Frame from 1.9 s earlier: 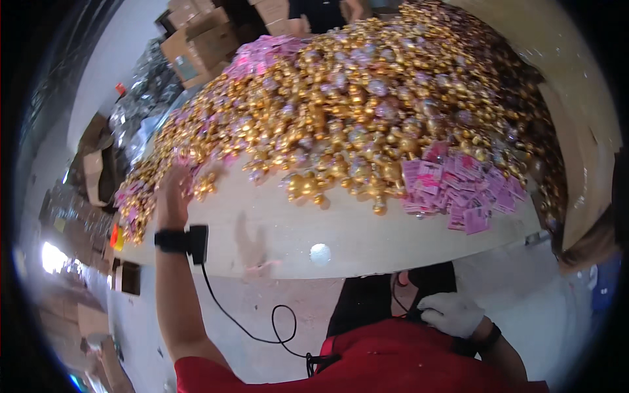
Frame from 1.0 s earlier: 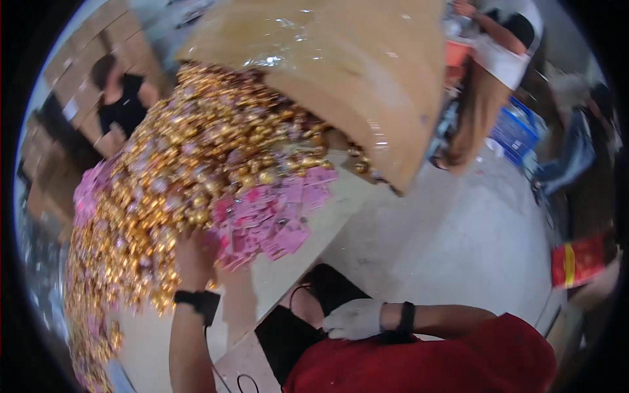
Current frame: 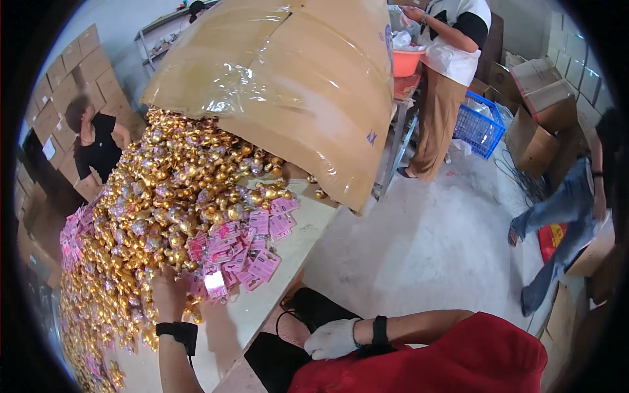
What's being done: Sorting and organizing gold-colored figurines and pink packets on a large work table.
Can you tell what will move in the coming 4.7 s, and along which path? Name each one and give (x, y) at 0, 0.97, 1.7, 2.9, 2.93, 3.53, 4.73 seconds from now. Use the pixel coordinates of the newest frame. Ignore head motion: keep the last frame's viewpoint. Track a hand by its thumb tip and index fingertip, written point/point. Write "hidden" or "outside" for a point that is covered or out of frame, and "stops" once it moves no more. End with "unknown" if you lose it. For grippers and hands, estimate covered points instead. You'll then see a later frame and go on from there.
pink card packet: hidden (169, 278) (165, 283) (212, 326) (213, 326) (263, 363) hidden
left hand: (181, 277)/(174, 275) (161, 281)/(158, 265) (161, 295)/(150, 280) (214, 335)/(220, 340) (216, 334)/(221, 340) (254, 359)/(262, 365) (272, 374)/(270, 379)
right hand: (316, 358)/(320, 355) (320, 357)/(317, 354) (265, 340)/(264, 337) (225, 319)/(220, 306) (226, 323)/(219, 305) (273, 371)/(245, 353) (277, 377)/(279, 369)

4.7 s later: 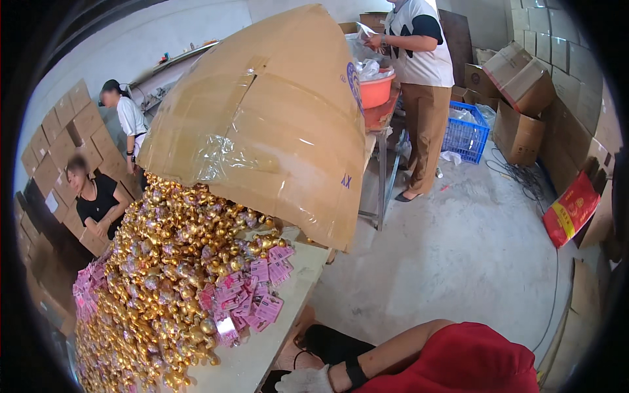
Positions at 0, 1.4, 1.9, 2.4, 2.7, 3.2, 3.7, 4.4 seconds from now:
gold bear figurine with colorful head: (163, 384) (163, 384) (175, 389) outside outside outside outside outside
left hand: outside outside/(181, 389) (199, 388)/(179, 378) outside outside/(216, 392) outside/(220, 389) outside/(220, 389) outside/(222, 389)
right hand: outside outside outside/(319, 390) outside/(304, 389) outside/(275, 390) outside/(269, 391) outside/(267, 389) (272, 392)/(274, 388)

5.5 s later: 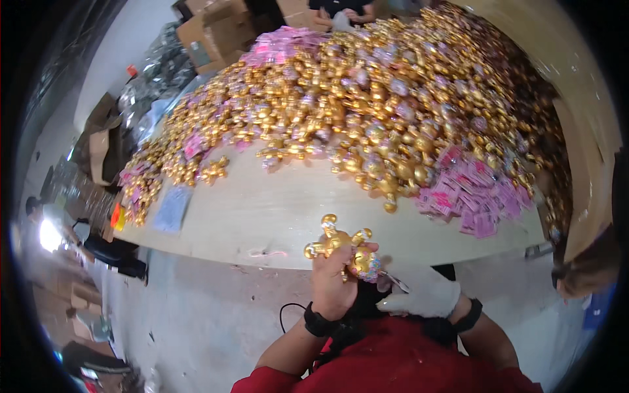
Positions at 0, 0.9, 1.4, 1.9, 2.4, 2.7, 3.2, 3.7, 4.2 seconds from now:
gold bear figurine with colorful head: hidden hidden (346, 159) (329, 173) (325, 179) stops
pink card packet with bright strap: hidden hidden hidden hidden (444, 197) (445, 191) (451, 237) (443, 276) hidden
left hand: (349, 248)/(351, 237) (260, 168)/(263, 162) (335, 171)/(330, 169) (320, 176)/(318, 185) (423, 211)/(415, 195) (445, 205)/(434, 185) (438, 257)/(441, 221) (430, 291)/(438, 281) (428, 308)/(427, 309)
right hand: (384, 304)/(385, 285) (408, 294)/(406, 293) (428, 299)/(426, 298) (430, 301)/(430, 300) (429, 302)/(428, 302) (437, 306)/(435, 305) (455, 286)/(449, 281) (450, 280)/(445, 278) (415, 331)/(414, 289)

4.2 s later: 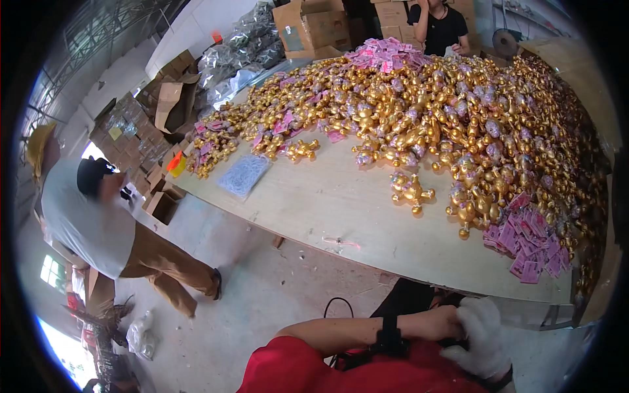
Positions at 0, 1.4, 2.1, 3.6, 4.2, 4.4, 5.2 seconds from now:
gold bear figurine with colorful head: (411, 191) (411, 191) (411, 191) (415, 186) (401, 223) (423, 281) (427, 314)
left hand: (465, 332)/(462, 334) (452, 333)/(435, 339) (455, 325)/(444, 323) (414, 213)/(421, 191) (388, 231)/(390, 218) (406, 268)/(405, 266) (412, 303)/(408, 296)
right hand: (451, 349)/(467, 307) (439, 350)/(451, 309) (452, 337)/(465, 310) (449, 331)/(449, 331) (461, 321)/(459, 321) (463, 323)/(464, 320) (455, 338)/(460, 338)

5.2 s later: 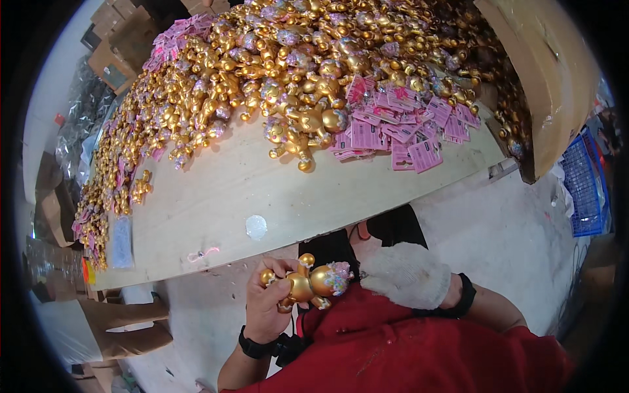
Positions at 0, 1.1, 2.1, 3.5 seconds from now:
gold bear figurine with colorful head: (309, 283) (322, 299) (331, 293) (327, 295)
left hand: (284, 282)/(280, 274) (309, 302)/(295, 295) (318, 297)/(307, 290) (316, 302)/(300, 293)
right hand: (365, 285)/(374, 280) (367, 302)/(374, 293) (366, 296)/(367, 294) (361, 294)/(364, 290)

